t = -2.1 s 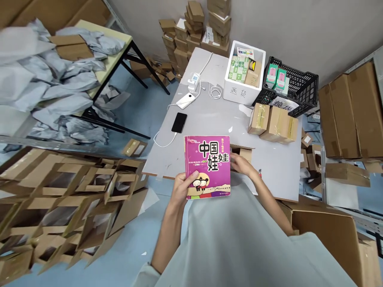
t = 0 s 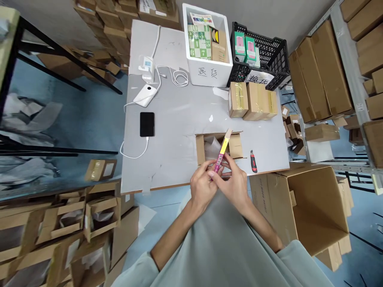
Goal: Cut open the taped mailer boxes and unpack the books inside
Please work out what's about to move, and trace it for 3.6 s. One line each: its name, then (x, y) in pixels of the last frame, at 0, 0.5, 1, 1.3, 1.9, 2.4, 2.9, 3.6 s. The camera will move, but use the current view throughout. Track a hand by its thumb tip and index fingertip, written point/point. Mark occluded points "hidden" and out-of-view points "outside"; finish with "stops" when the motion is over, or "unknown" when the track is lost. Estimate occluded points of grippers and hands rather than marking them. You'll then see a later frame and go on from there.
purple Chinese children's book: (223, 151) (241, 154) (248, 150) (246, 150) (258, 145) (256, 155) (256, 155) (260, 169)
left hand: (221, 167)/(221, 167) (223, 156)/(213, 149) (241, 160)/(237, 160) (239, 159)/(232, 158) (249, 163)/(250, 158) (243, 156)/(234, 148) (241, 162)/(234, 157) (240, 163)/(239, 162)
right hand: (210, 171)/(219, 152) (257, 150)/(250, 148) (261, 147)/(254, 144) (260, 149)/(253, 146) (254, 165)/(249, 148) (269, 154)/(257, 155) (262, 161)/(255, 157) (265, 164)/(261, 158)

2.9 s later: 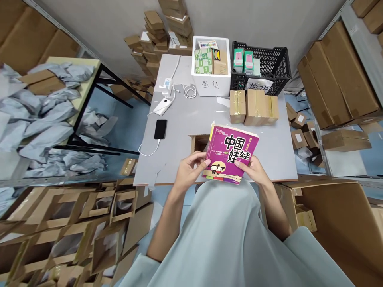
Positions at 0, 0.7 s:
purple Chinese children's book: (231, 155) (229, 169)

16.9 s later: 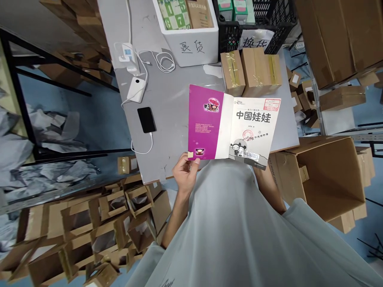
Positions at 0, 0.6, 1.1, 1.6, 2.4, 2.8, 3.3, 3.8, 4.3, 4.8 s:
purple Chinese children's book: (232, 128) (232, 129) (234, 129) (233, 130) (232, 129) (227, 132) (216, 137) (220, 122) (227, 129) (215, 126)
left hand: (200, 157)/(197, 161) (199, 159)/(198, 161) (199, 160)/(198, 161) (198, 161)/(197, 162) (197, 159)/(196, 161) (210, 171)/(209, 157) (207, 148)/(206, 142) (215, 154)/(212, 145) (199, 147)/(199, 136) (192, 132)/(190, 128)

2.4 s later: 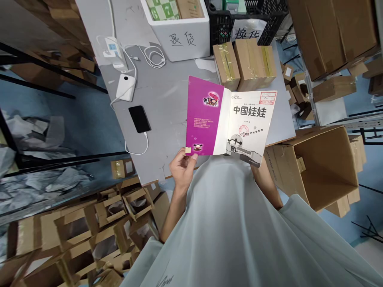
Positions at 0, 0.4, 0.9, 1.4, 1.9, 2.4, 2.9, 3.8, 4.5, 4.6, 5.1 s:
purple Chinese children's book: (229, 123) (224, 126) (213, 132) (217, 116) (224, 123) (212, 120) (207, 117) outside stops
open cardboard mailer box: hidden hidden (203, 109) (203, 109) (203, 109) (203, 109) (203, 109) (203, 109) (225, 114) (225, 119) outside
left hand: (197, 153)/(196, 155) (212, 163)/(209, 151) (207, 141)/(205, 136) (215, 146)/(212, 137) (198, 140)/(197, 130) (190, 126)/(187, 122) (193, 123)/(183, 108) (178, 132)/(175, 128) (196, 135)/(198, 138) (198, 140)/(199, 143) (173, 194)/(177, 181)
right hand: (249, 144)/(238, 142) (247, 134)/(239, 132) (233, 129)/(231, 120) (199, 149)/(205, 127) (224, 136)/(218, 134) (216, 115)/(213, 114) (212, 104)/(207, 102) (235, 104)/(235, 106) (238, 123)/(235, 126) (238, 127)/(235, 127) (215, 155)/(212, 148)

